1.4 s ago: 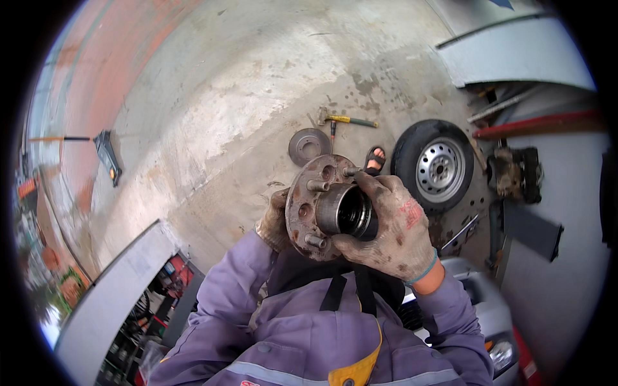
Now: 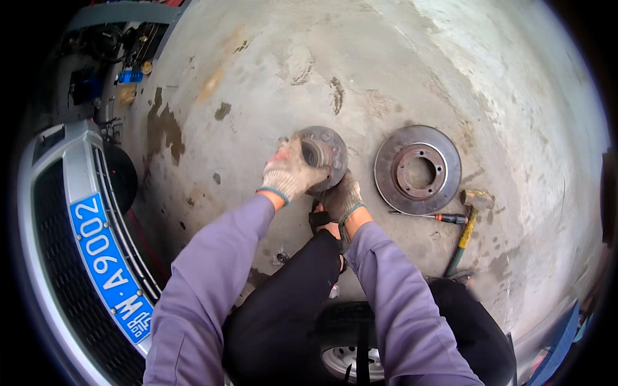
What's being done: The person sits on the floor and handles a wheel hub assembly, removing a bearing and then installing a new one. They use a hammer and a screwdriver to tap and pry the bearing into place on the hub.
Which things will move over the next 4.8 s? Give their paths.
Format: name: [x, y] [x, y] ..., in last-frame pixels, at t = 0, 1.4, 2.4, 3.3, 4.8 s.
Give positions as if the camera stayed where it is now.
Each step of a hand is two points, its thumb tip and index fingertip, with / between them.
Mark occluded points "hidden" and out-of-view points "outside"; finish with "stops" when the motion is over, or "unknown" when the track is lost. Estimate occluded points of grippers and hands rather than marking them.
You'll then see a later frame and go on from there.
rusty wheel hub assembly: [321, 158] [317, 157] [338, 142] [319, 151] [321, 153]
yellow-handled hammer: [469, 224] [469, 224] [495, 213] [482, 164] [416, 274]
left hand: [325, 166]/[295, 130] [328, 170]/[301, 140] [338, 163]/[309, 129] [329, 162]/[307, 132] [322, 168]/[311, 132]
right hand: [335, 161]/[319, 154] [431, 164]/[423, 159] [482, 230]/[493, 231] [532, 158]/[536, 145] [449, 216]/[455, 208]

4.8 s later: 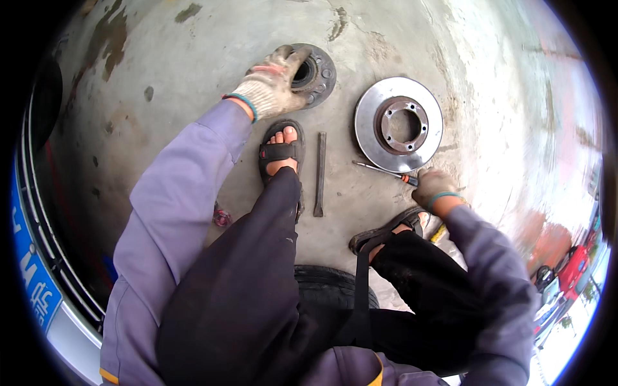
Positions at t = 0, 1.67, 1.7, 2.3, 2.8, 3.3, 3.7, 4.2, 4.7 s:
rusty wheel hub assembly: [307, 75] [325, 142] [326, 142] [329, 139] [326, 145] [327, 147] [327, 150] [332, 150] [329, 140]
orange-and-black screwdriver: [402, 177] [368, 207] [367, 207] [377, 190] [373, 199] [379, 186] [381, 195] [378, 188] [367, 192]
left hand: [302, 93]/[304, 48] [332, 172]/[317, 113] [333, 172]/[318, 112] [336, 171]/[321, 118] [331, 173]/[327, 125] [332, 173]/[335, 127] [333, 165]/[341, 118] [337, 182]/[329, 129] [338, 165]/[323, 115]
right hand: [420, 187]/[424, 181] [372, 228]/[371, 208] [372, 229]/[372, 209] [378, 225]/[381, 198] [377, 231]/[378, 210] [392, 211]/[393, 183] [392, 216]/[392, 188] [389, 202]/[393, 180] [371, 210]/[377, 188]

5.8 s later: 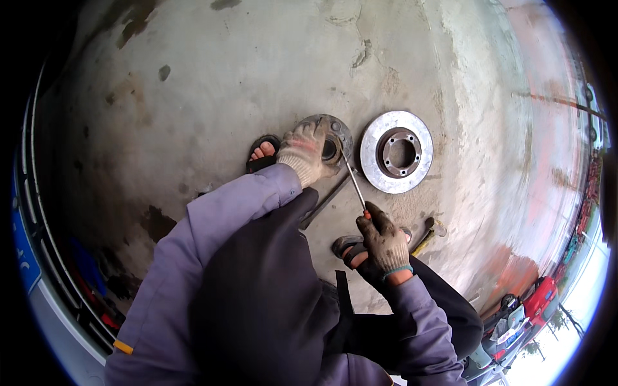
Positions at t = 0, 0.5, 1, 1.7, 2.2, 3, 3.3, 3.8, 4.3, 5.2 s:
rusty wheel hub assembly: [326, 144] [316, 143] [312, 138] [304, 133] [312, 139] [325, 139] [323, 141] [323, 141] [310, 139] [320, 150]
orange-and-black screwdriver: [365, 209] [368, 198] [362, 169] [356, 175] [354, 176] [370, 167] [363, 199] [365, 192] [370, 150] [344, 221]
left hand: [334, 170]/[321, 122] [318, 172]/[313, 120] [308, 163]/[326, 118] [302, 153]/[307, 106] [316, 162]/[312, 117] [325, 164]/[331, 121] [319, 165]/[331, 123] [324, 168]/[304, 123] [305, 164]/[317, 116] [302, 120]/[299, 121]
right hand: [362, 223]/[364, 208] [366, 208]/[371, 196] [363, 179]/[368, 168] [356, 187]/[365, 172] [358, 202]/[361, 177] [376, 190]/[376, 167] [366, 222]/[369, 199] [363, 208]/[368, 185] [378, 166]/[375, 154] [334, 170]/[336, 155]

